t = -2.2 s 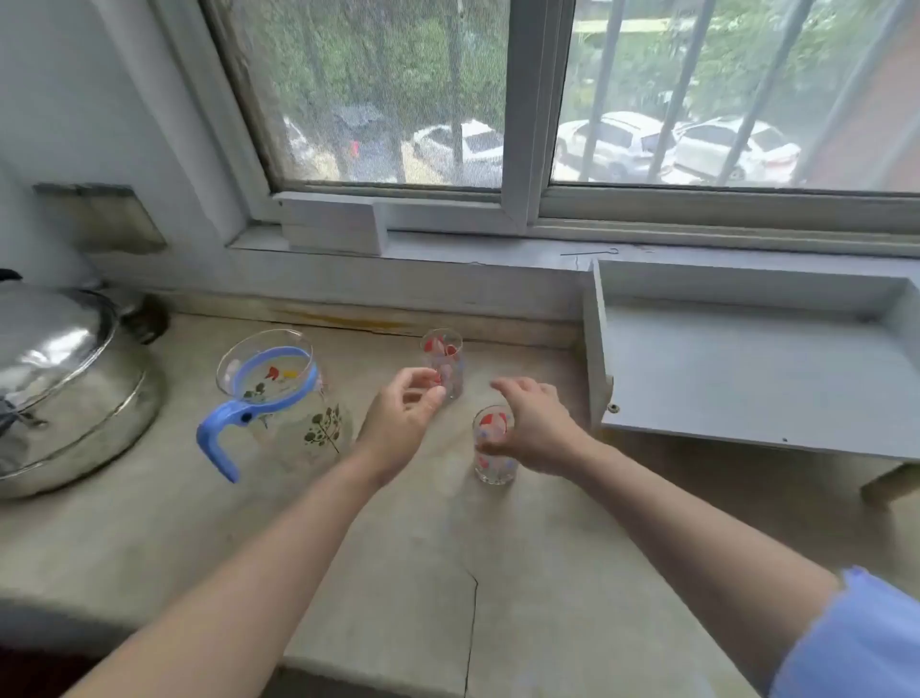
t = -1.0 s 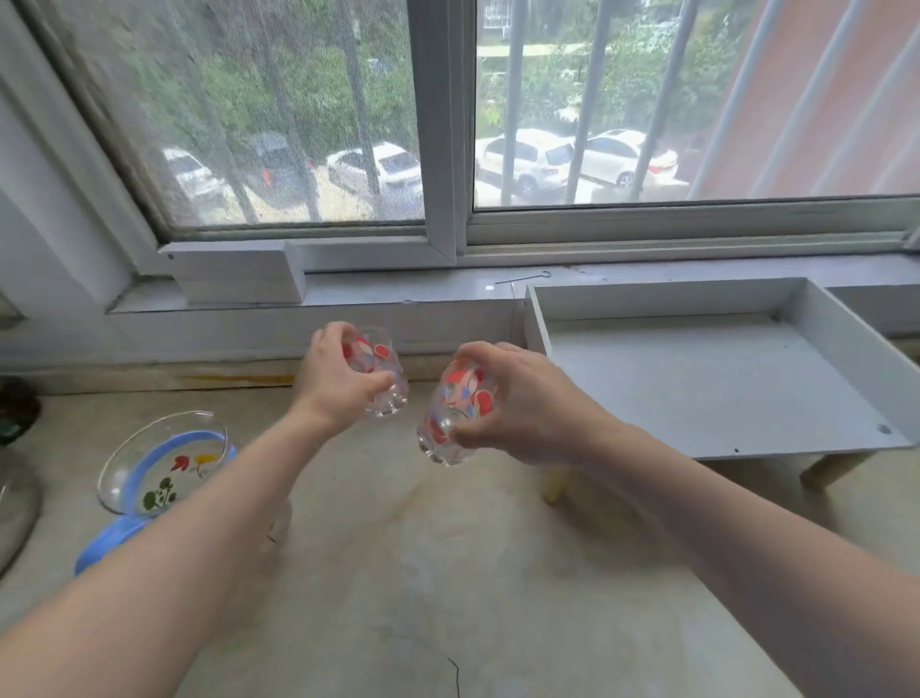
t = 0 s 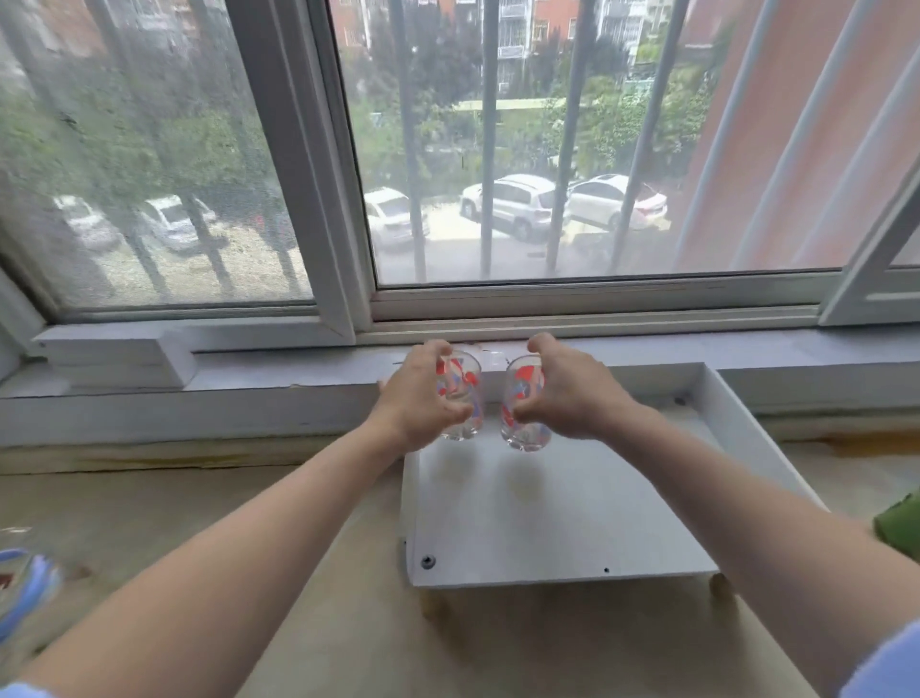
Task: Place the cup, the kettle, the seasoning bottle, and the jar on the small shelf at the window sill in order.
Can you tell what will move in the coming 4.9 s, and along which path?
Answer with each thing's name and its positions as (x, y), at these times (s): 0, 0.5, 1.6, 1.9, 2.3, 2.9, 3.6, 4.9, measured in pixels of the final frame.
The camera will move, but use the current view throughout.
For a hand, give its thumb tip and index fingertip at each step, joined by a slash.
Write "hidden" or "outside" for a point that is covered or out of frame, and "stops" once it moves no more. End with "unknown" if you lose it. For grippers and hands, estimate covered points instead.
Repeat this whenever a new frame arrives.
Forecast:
small glass cup with red pattern: (526, 404) (498, 398) (499, 395) (507, 399) stops
glass kettle with blue handle: (29, 604) (29, 604) (29, 604) (29, 604) (29, 604) (56, 604) (70, 480) (472, 438)
left hand: (470, 406)/(455, 349) (459, 395)/(438, 344) (471, 396)/(439, 339) (453, 377)/(414, 327) (90, 456)/(75, 415) outside outside (396, 398)/(404, 394)
right hand: (515, 407)/(528, 352) (487, 393)/(496, 349) (488, 399)/(510, 353) (477, 353)/(491, 314) (123, 462)/(121, 416) outside outside (479, 434)/(508, 348)

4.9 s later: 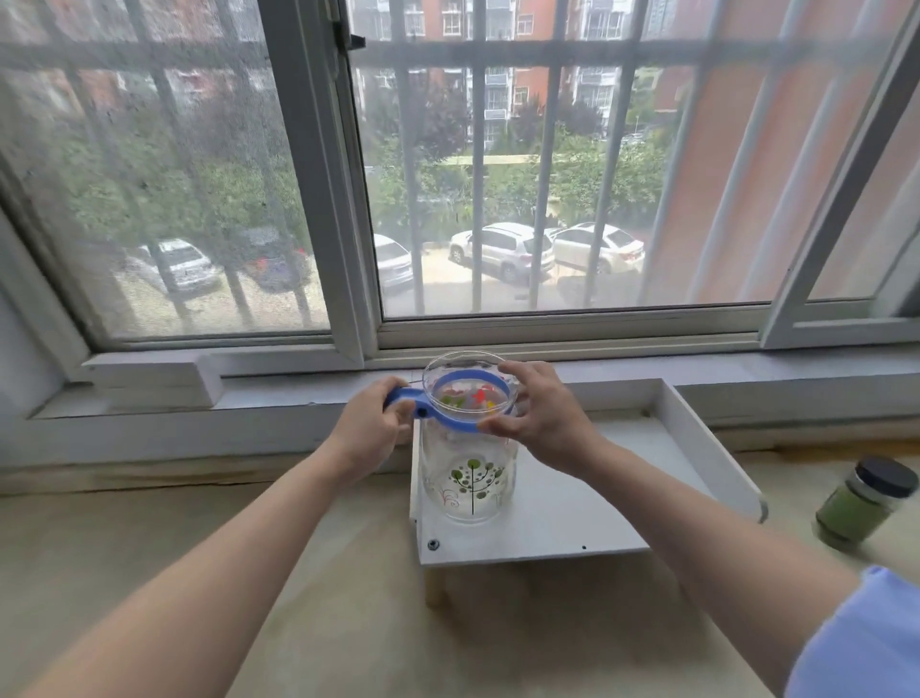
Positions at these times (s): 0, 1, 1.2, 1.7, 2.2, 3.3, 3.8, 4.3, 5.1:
glass kettle with blue handle: (469, 439) (453, 425) stops
round green seasoning bottle: (862, 504) (862, 504) (862, 504) (862, 504) (862, 504) (845, 356) (572, 398) (550, 392) hidden
square seasoning bottle with black label: hidden outside outside outside outside outside (643, 390) (595, 385) (633, 388)
left hand: (409, 399)/(414, 397) (715, 474)/(763, 464) outside outside outside (877, 367)/(865, 300) (587, 393)/(588, 354) (562, 364)/(566, 339) (644, 333)/(632, 290)
right hand: (475, 424)/(496, 359) (765, 500)/(772, 438) outside outside outside outside (642, 388)/(636, 339) (591, 370)/(574, 334) (666, 315)/(655, 283)

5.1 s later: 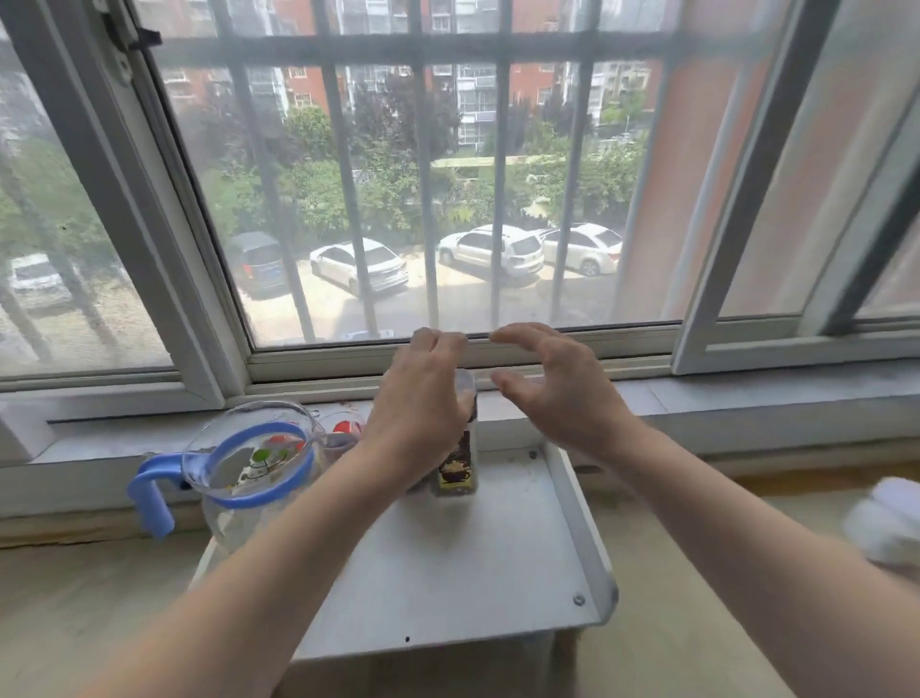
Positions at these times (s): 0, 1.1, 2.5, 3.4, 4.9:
small jar with white lid: (887, 521) (887, 521) outside (599, 539) hidden
clear jar with colorful sticker lid: outside outside outside (865, 557) (548, 498)
left hand: (472, 385)/(466, 330) outside outside (675, 571)/(602, 441) (529, 473)/(531, 448)
right hand: (491, 365)/(486, 324) outside outside (905, 613)/(869, 413) (534, 515)/(535, 427)

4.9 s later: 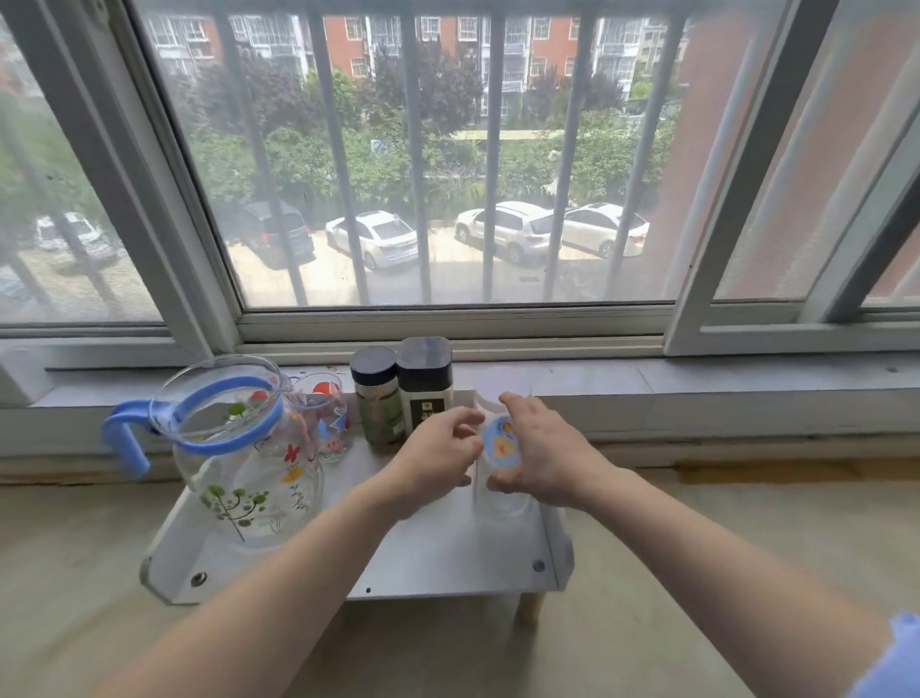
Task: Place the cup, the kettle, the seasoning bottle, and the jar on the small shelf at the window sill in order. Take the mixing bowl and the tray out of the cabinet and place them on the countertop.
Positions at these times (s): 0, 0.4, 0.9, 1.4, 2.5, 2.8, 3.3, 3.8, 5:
left hand: (484, 438)/(490, 414) (498, 449)/(489, 415) (559, 370)/(562, 337) outside unknown
right hand: (484, 477)/(494, 393) (496, 467)/(509, 388) (568, 379)/(564, 342) outside unknown

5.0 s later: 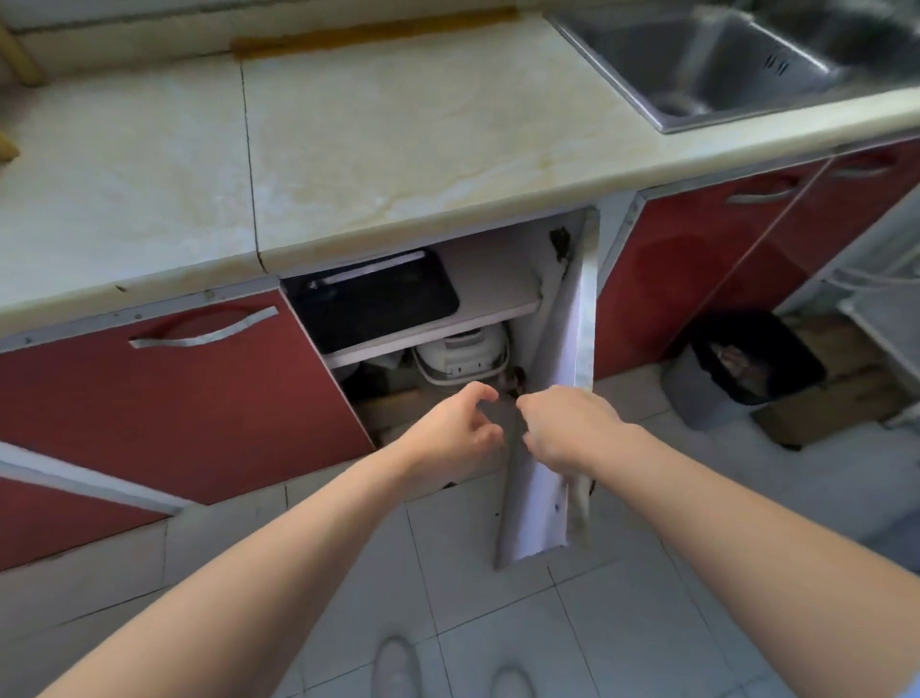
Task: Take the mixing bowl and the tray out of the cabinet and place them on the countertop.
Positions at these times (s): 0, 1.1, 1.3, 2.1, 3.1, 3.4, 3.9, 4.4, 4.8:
red cabinet door with silver handle: (561, 396) (538, 349) stops
red cabinet door with silver handle: (194, 403) (171, 411) (175, 418) (117, 535) (14, 526) stops
steel mixing bowl: hidden hidden hidden (237, 329) (237, 329) (237, 329) (242, 334) (139, 399) outside
wire whisk with blue handle: hidden hidden hidden (271, 314) (271, 314) (271, 314) (280, 316) (183, 387) outside
left hand: (500, 429)/(497, 397) (253, 337)/(247, 312) (243, 344)/(236, 331) outside (151, 400)/(162, 394) (227, 364)/(214, 366) (238, 359)/(226, 353) (125, 423)/(141, 414) outside
right hand: (541, 428)/(532, 421) (257, 332)/(257, 291) (255, 337)/(256, 295) (84, 543)/(69, 531) (192, 379)/(192, 353) (267, 337)/(263, 321) (309, 323)/(304, 311) (192, 390)/(196, 385) outside

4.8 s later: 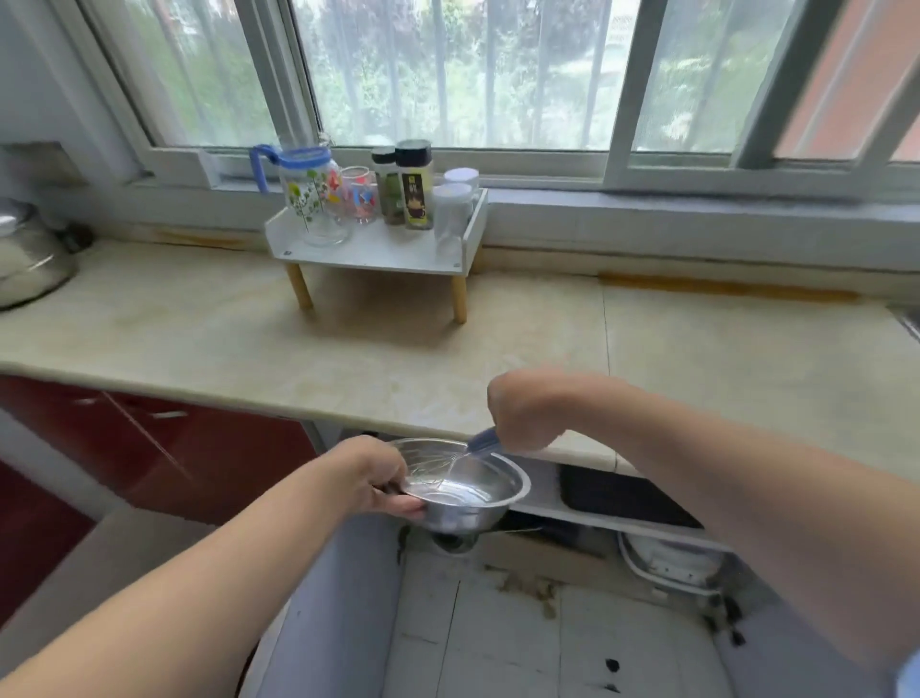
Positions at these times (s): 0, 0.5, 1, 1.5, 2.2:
steel mixing bowl: (453, 486) (538, 284) (545, 266) (524, 268) (523, 267)
wire whisk with blue handle: (467, 450) (581, 210) (577, 225) (552, 257) (544, 277)
left hand: (399, 489)/(411, 486) (497, 308)/(491, 299) (511, 295)/(500, 286) (503, 298)/(490, 287) (508, 295)/(499, 290)
right hand: (493, 438)/(529, 443) (637, 215)/(631, 218) (614, 235)/(607, 230) (579, 261)/(574, 258) (564, 279)/(561, 274)

